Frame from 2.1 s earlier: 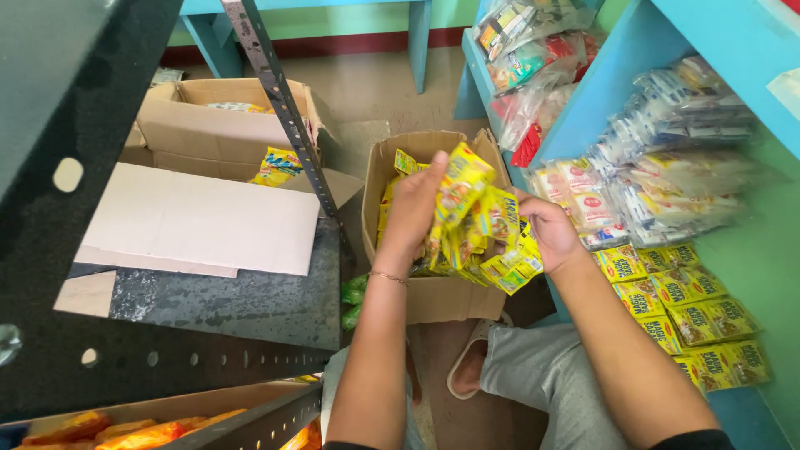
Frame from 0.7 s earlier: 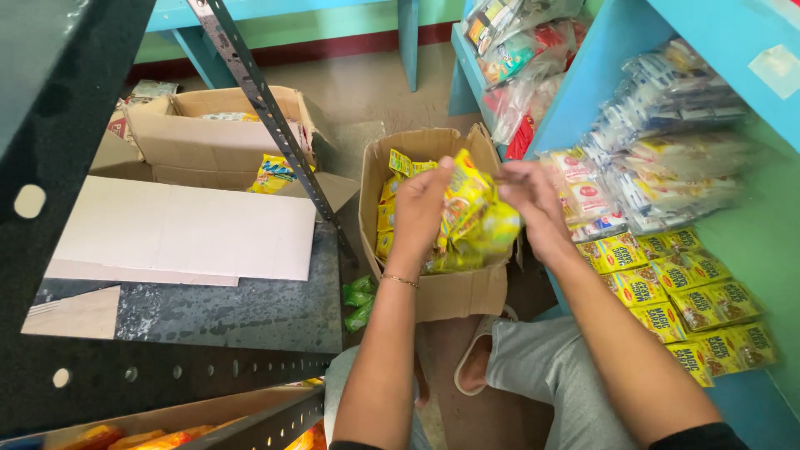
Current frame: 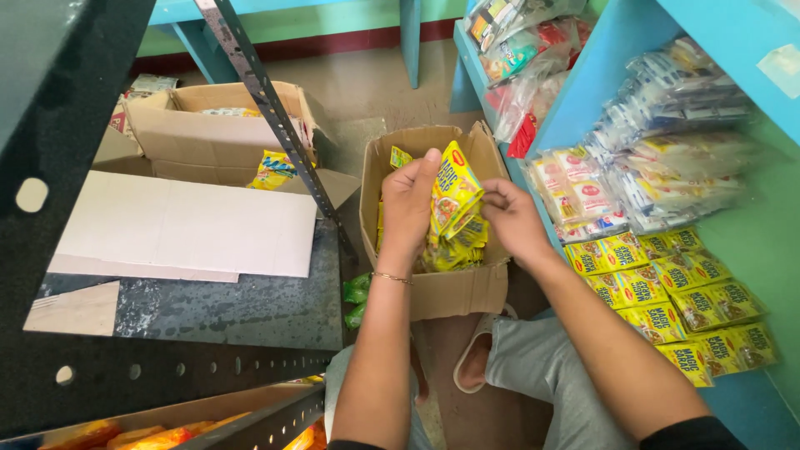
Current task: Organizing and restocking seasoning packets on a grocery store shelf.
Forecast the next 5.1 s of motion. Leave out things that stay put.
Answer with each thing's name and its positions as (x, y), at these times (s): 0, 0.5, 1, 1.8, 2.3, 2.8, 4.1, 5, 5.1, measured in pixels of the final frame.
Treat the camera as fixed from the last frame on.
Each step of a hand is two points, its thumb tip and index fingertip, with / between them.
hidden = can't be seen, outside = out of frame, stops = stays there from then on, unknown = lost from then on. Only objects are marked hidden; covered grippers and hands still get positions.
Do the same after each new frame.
yellow Magic Sarap sachet strip: (455, 206) (491, 213) (511, 224) (512, 230) (478, 212) (474, 210) (417, 220) (428, 212) (427, 212)
left hand: (433, 155)/(451, 176) (433, 160)/(456, 186) (502, 206)/(472, 225) (509, 220)/(497, 228) (448, 161)/(459, 179) (471, 170)/(472, 173) (327, 169)/(366, 179) (339, 162)/(377, 179) (343, 162)/(383, 178)
right hand: (480, 210)/(475, 188) (535, 175)/(503, 180) (543, 173)/(526, 187) (544, 175)/(535, 187) (551, 167)/(502, 175) (490, 207)/(485, 172) (483, 261)/(463, 225) (497, 196)/(503, 178) (485, 212)/(493, 184)

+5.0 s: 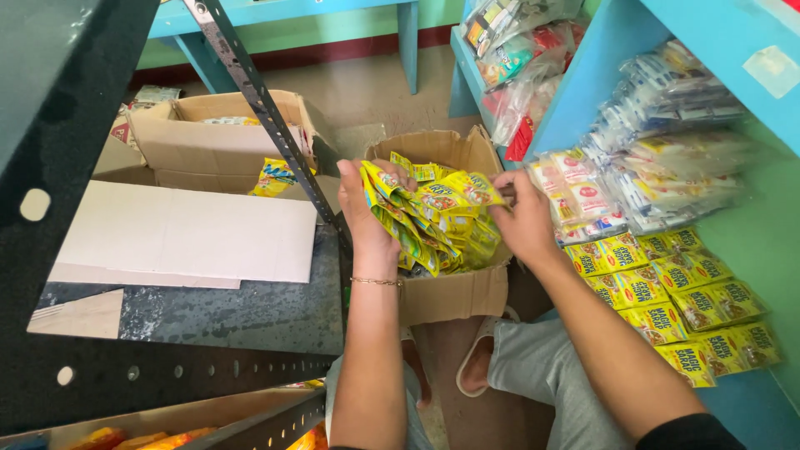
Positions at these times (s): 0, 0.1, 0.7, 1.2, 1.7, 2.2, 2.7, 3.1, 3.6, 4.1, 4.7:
yellow Magic Sarap sachet strip: (428, 215) (427, 215) (451, 214) (483, 225) (483, 213) (464, 207) (456, 208) (432, 215) (449, 218) stops
left hand: (339, 166)/(377, 182) (343, 166)/(383, 182) (379, 156)/(402, 175) (463, 168)/(463, 198) (449, 157)/(457, 185) (422, 153)/(439, 179) (411, 156)/(430, 181) (342, 155)/(387, 167) (408, 158)/(425, 182) (389, 157)/(411, 180) (375, 157)/(411, 170)
right hand: (497, 199)/(503, 181) (485, 215)/(492, 187) (504, 196)/(509, 179) (496, 198)/(504, 185) (493, 213)/(490, 193) (483, 222)/(467, 203) (476, 234)/(464, 207) (494, 207)/(493, 198) (472, 210)/(468, 198) (469, 216)/(465, 192) (488, 201)/(486, 187)

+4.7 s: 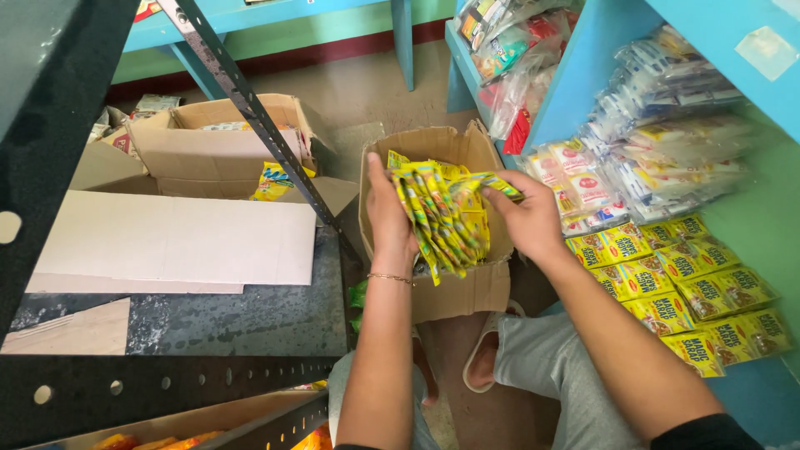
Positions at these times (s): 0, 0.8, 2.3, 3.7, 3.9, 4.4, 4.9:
yellow Magic Sarap sachet strip: (445, 215) (452, 221) (592, 264) (787, 399) (789, 396) (764, 399) (764, 399)
left hand: (369, 157)/(405, 168) (406, 165)/(420, 186) (586, 273)/(569, 252) (527, 231)/(528, 238) stops
right hand: (485, 196)/(483, 182) (446, 237)/(463, 172) (622, 257)/(604, 253) (789, 393)/outside (754, 369)/(797, 371) (701, 376)/(734, 393) (679, 377)/(727, 380)

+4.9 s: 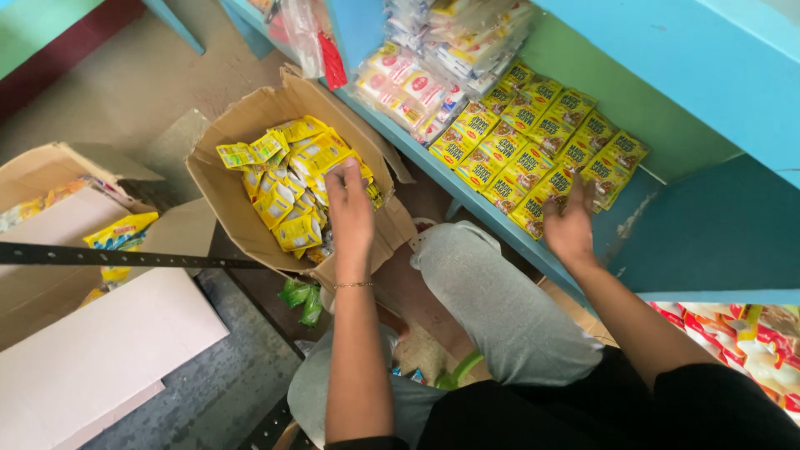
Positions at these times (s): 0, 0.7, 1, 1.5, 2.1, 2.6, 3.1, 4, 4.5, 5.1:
yellow Magic Sarap sachet strip: hidden hidden (356, 217) (356, 217) (356, 217) (356, 217) (356, 217) (348, 207) (286, 189) (305, 135)
left hand: (349, 164)/(355, 170) (293, 171)/(297, 171) (206, 215)/(214, 203) (157, 224)/(167, 215) (165, 209)/(175, 201) (153, 207)/(162, 199) (144, 208)/(152, 200) (152, 199)/(161, 190) (144, 202)/(156, 198) (286, 135)/(296, 141)
right hand: (548, 200)/(578, 179) (412, 178)/(413, 152) (332, 210)/(319, 193) (330, 198)/(332, 191) (321, 182)/(316, 175) (327, 215)/(328, 212) (317, 189)/(317, 185) (331, 205)/(332, 205) (303, 194)/(280, 182) (327, 152)/(288, 106)

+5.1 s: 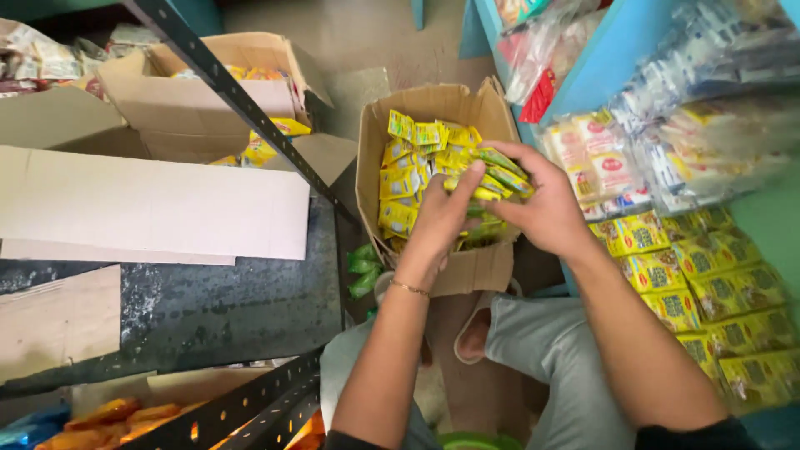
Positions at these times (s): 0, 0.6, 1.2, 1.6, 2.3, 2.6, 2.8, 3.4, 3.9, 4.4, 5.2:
yellow Magic Sarap sachet strip: (491, 181) (521, 196) (473, 233) (481, 241) (499, 211) (524, 229) (525, 220) (513, 222) (421, 217) (473, 244) (487, 231)
left hand: (473, 169)/(472, 175) (444, 186)/(421, 172) (449, 178)/(447, 162) (449, 173)/(458, 168) (408, 156)/(376, 157) (518, 214)/(503, 173) (506, 198)/(498, 176) (487, 186)/(489, 174) (334, 153)/(351, 163) (459, 173)/(462, 166) (487, 197)/(475, 162)
right hand: (492, 201)/(492, 151) (539, 164)/(537, 146) (473, 217)/(491, 161) (486, 207)/(476, 188) (495, 195)/(482, 181) (508, 181)/(497, 174) (519, 173)/(511, 181) (502, 189)/(509, 180) (477, 236)/(466, 225) (472, 223)/(463, 203) (482, 208)/(503, 176)

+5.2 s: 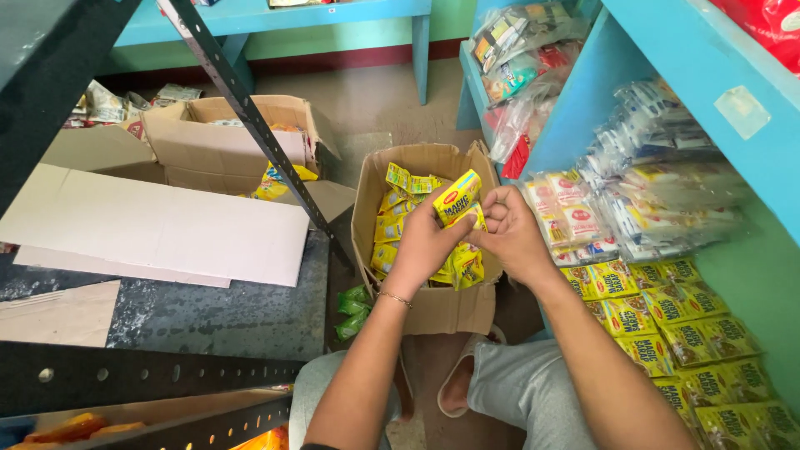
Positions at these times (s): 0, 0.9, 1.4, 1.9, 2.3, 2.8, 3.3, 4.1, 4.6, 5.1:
yellow Magic Sarap sachet strip: (460, 219) (468, 225) (443, 213) (417, 214) (464, 207) (481, 214) (412, 219) (460, 231) (457, 224) (442, 221)
left hand: (471, 218)/(461, 188) (471, 237)/(467, 195) (438, 196)/(434, 181) (388, 186)/(380, 174) (448, 209)/(456, 194) (472, 219)/(476, 198) (370, 176)/(385, 165) (489, 243)/(471, 193) (469, 232)/(464, 187) (439, 213)/(426, 167)
right hand: (467, 230)/(486, 204) (478, 221)/(494, 206) (472, 227)/(488, 216) (468, 255)/(471, 249) (497, 216)/(500, 211) (508, 203)/(511, 207) (463, 270)/(457, 252) (482, 257)/(469, 230) (477, 238)/(490, 219) (482, 246)/(488, 234)

